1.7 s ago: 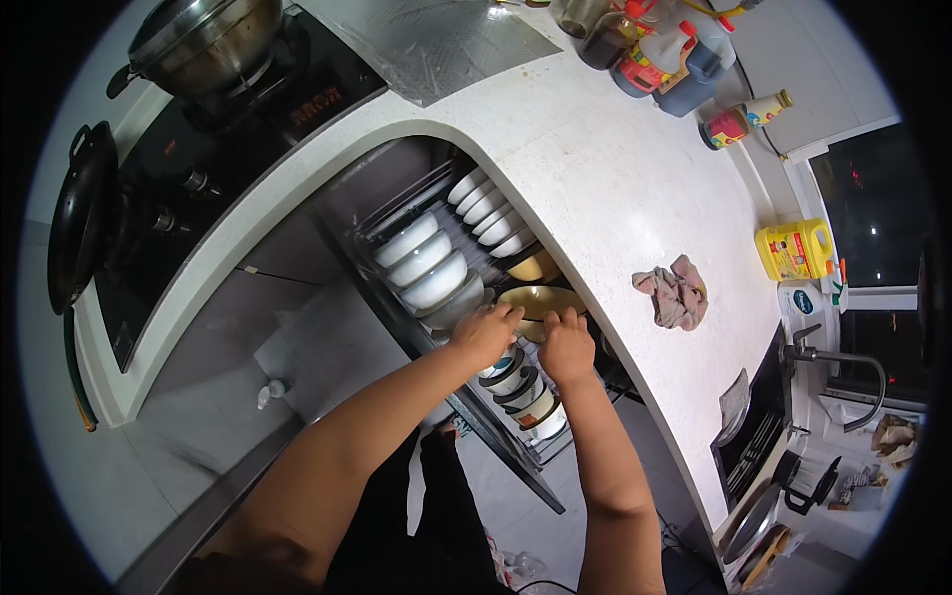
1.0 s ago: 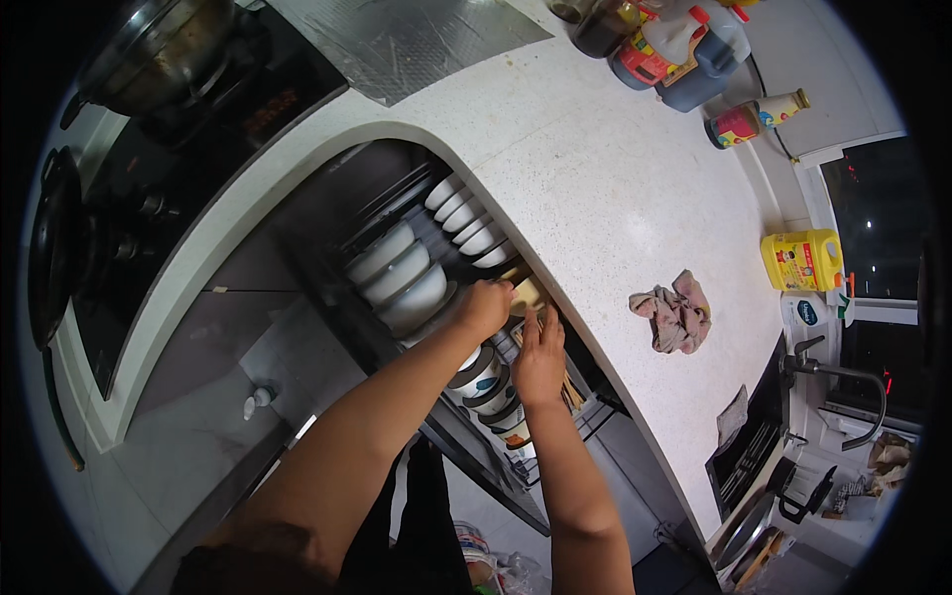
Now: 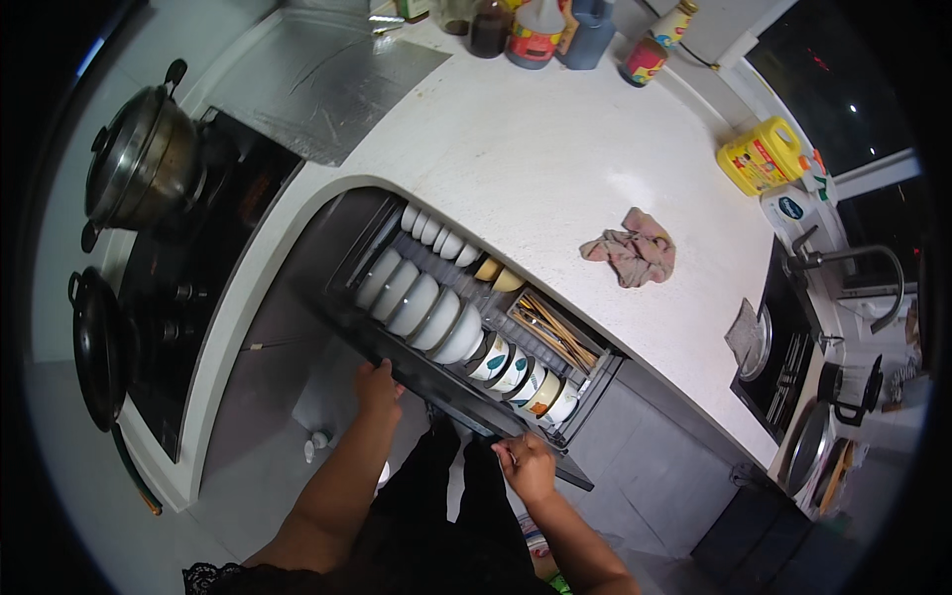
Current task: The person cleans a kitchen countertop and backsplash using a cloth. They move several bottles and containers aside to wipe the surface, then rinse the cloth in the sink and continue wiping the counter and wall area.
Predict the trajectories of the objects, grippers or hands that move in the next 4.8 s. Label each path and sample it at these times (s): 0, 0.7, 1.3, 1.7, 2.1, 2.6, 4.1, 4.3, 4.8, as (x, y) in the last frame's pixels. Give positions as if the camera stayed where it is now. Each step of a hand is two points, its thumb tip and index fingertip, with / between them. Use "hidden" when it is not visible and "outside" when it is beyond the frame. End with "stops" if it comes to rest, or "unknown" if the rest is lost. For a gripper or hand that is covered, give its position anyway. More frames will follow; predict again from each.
pinkish cleaning cloth: (632, 250) (632, 250) (632, 250) (632, 250) (647, 248) (715, 242) (575, 179) (548, 152) (419, 74)
gray dish rack drawer: (449, 393) (512, 297) (521, 286) (585, 340) (585, 340) hidden hidden hidden hidden
left hand: (387, 358)/(389, 355) (429, 242)/(447, 252) (408, 211)/(464, 222) (466, 259)/(449, 255) (629, 285)/(633, 240) (717, 277)/(728, 251) (588, 219)/(599, 190) (472, 165)/(479, 139) (391, 173)/(382, 150)
right hand: (497, 447)/(504, 446) (570, 341)/(565, 340) (566, 321)/(574, 312) (621, 368)/(616, 357) (703, 328)/(714, 309) (752, 322)/(758, 309) (591, 219)/(616, 190) (509, 195)/(531, 151) (421, 112)/(415, 86)

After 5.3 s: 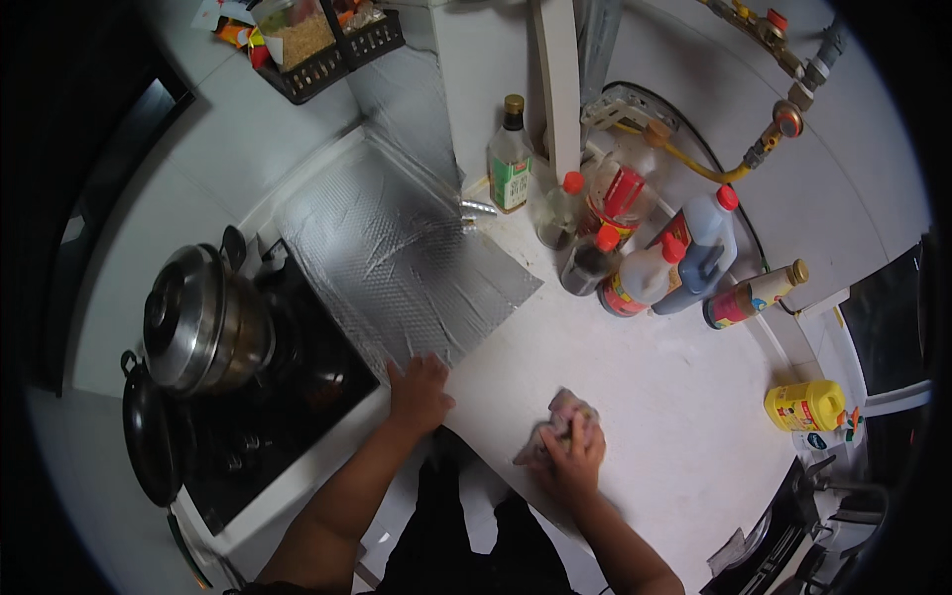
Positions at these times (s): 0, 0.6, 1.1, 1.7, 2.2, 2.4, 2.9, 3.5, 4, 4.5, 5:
pinkish cleaning cloth: (559, 425) (480, 242) (503, 279) (565, 370) (503, 355) (676, 390) (552, 374) (572, 427) (644, 399) (719, 480) (661, 532)
left hand: (449, 399)/(441, 368) (433, 388)/(421, 346) (431, 391)/(416, 345) (425, 387)/(413, 345) (420, 384)/(405, 348) (421, 382)/(409, 349) (418, 387)/(411, 361) (527, 418)/(532, 372) (509, 417)/(519, 365) (560, 469)/(580, 426) (577, 492)/(606, 454)
right hand: (539, 461)/(544, 435) (470, 268)/(481, 250) (495, 298)/(504, 275) (549, 392)/(566, 370) (501, 379)/(511, 355) (668, 401)/(686, 391) (554, 399)/(559, 378) (585, 443)/(585, 425) (632, 412)/(652, 394) (704, 489)/(722, 480) (642, 545)/(664, 532)

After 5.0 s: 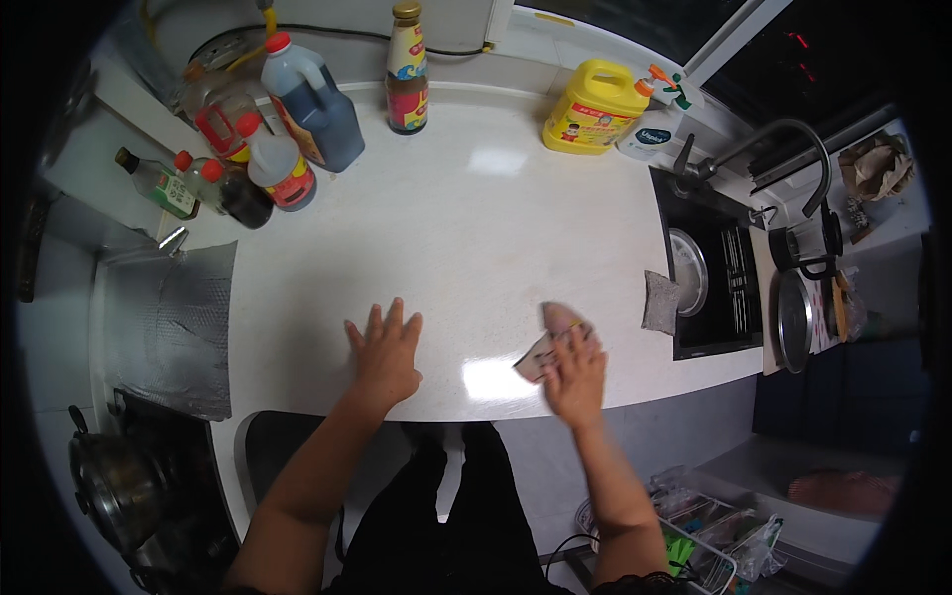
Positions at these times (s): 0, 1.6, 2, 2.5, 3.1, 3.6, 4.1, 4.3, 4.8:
pinkish cleaning cloth: (553, 342) (598, 194) (607, 226) (585, 229) (636, 77) (624, 63) (518, 42) (522, 40) (570, 49)
yellow detergent jug: (593, 109) (593, 109) (596, 109) (536, 114) (455, 114) stops
left hand: (419, 374)/(410, 319) (494, 359)/(482, 324) (575, 148)/(544, 95) (526, 138)/(494, 101) (486, 205)/(435, 176) (514, 248)/(475, 214) (520, 245)/(475, 216) stops
right hand: (548, 369)/(557, 340) (591, 210)/(602, 190) (597, 254)/(600, 230) (587, 253)/(588, 231) (617, 79)/(639, 79) (615, 77)/(628, 70) (515, 48)/(520, 39) (509, 57)/(511, 50) (568, 72)/(569, 57)

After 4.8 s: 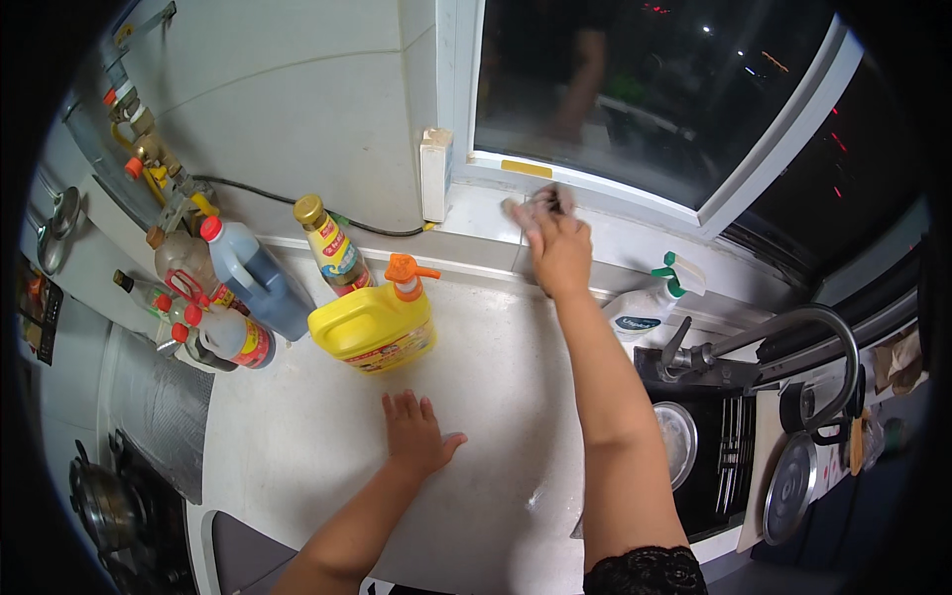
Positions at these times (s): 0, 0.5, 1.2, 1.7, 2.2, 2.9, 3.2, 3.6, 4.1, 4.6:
pinkish cleaning cloth: (538, 207) (540, 329) (592, 363) (564, 403) (615, 329) (611, 322) (611, 347) (512, 397) (526, 432) (544, 443)
yellow detergent jug: (373, 326) (373, 326) (373, 326) (373, 326) (373, 326) (373, 326) (373, 326) (382, 326) (468, 351) (644, 348)
white spray bottle: (641, 309) (641, 309) (641, 309) (630, 304) (640, 228) (602, 192) stops
left hand: (462, 436)/(422, 400) (454, 436)/(414, 398) (601, 358)/(588, 303) (631, 318)/(622, 279) (627, 252)/(620, 200) (576, 253)/(553, 190) (475, 399)/(469, 360) (361, 311)/(345, 272) (462, 381)/(462, 346) (657, 321)/(663, 288)
right hand: (532, 240)/(537, 217) (538, 347)/(558, 329) (581, 389)/(592, 369) (566, 420)/(573, 402) (602, 337)/(628, 323) (603, 325)/(630, 318) (600, 363)/(628, 351) (521, 409)/(527, 385) (531, 455)/(539, 428) (550, 458)/(553, 437)

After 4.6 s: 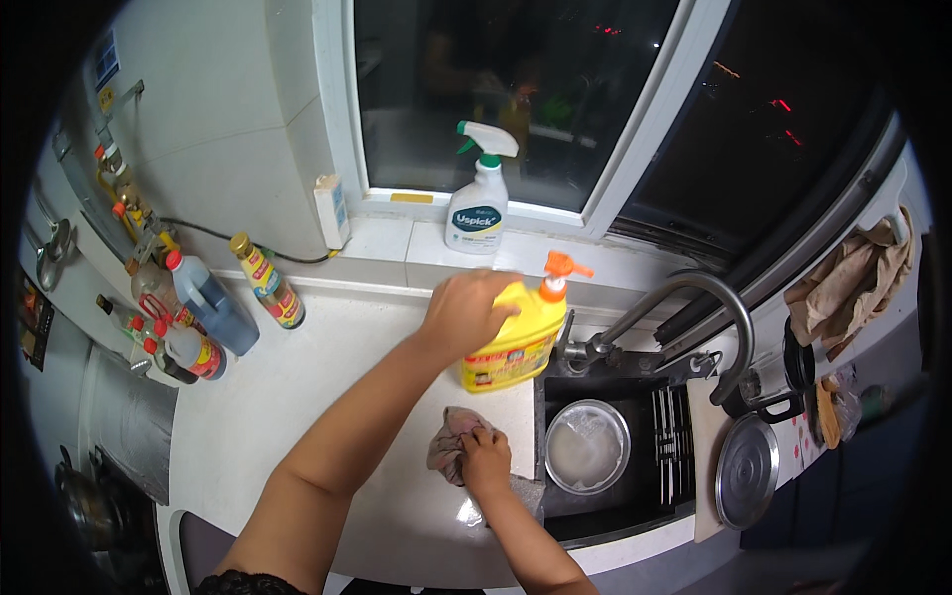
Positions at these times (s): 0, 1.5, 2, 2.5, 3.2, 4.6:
pinkish cleaning cloth: (457, 440) (437, 383) (350, 450) (332, 422) (321, 425) (502, 336)
yellow detergent jug: (515, 339) (545, 218) stops
gold-capped sauce bottle: (268, 283) (268, 283) (268, 283) (268, 283) (275, 296) (411, 175)
left hand: (510, 310)/(515, 282) (380, 445)/(371, 418) (345, 468)/(315, 432) (329, 448)/(311, 425) (314, 327)/(291, 301) (422, 238)/(374, 194)
right hand: (464, 454)/(465, 434) (451, 396)/(442, 380) (368, 465)/(354, 443) (341, 449)/(329, 426) (330, 450)/(321, 428) (488, 350)/(510, 335)

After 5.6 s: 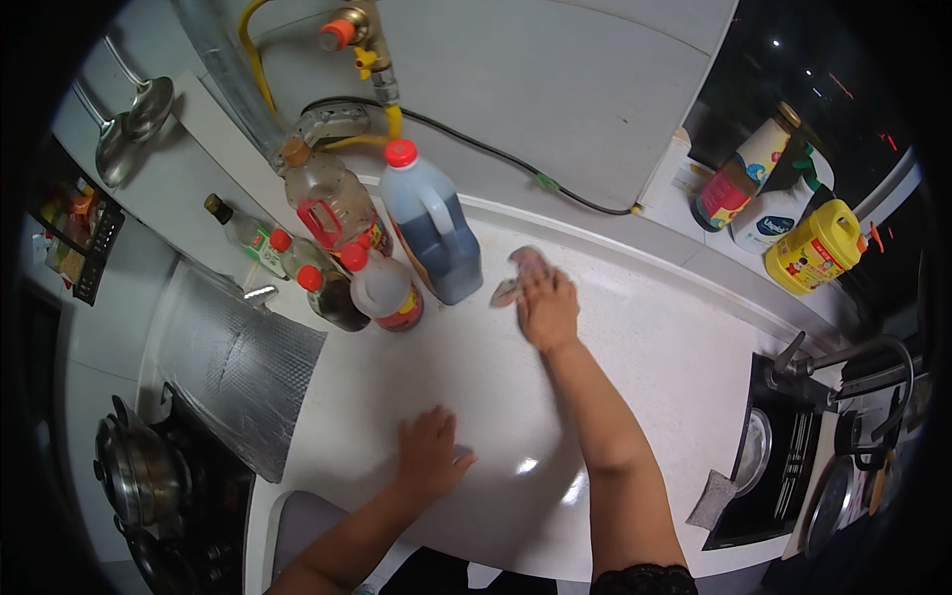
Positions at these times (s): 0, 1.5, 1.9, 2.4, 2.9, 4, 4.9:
pinkish cleaning cloth: (521, 275) (491, 368) (462, 265) (427, 238) (597, 278) (609, 342) (494, 432)
large dark sauce jug with red cap: (431, 225) (418, 416) (413, 412) (410, 415) (402, 420) (539, 228) (544, 239)
left hand: (473, 455)/(452, 410) (378, 465)/(379, 445) (369, 455)/(369, 428) (363, 461)/(364, 432) (355, 471)/(352, 434) (543, 238)/(536, 236) (423, 299)/(363, 291)
right hand: (527, 303)/(531, 275) (512, 375)/(498, 374) (481, 283)/(465, 273) (435, 248)/(429, 236) (608, 295)/(599, 280) (606, 368)/(604, 342) (505, 451)/(491, 437)

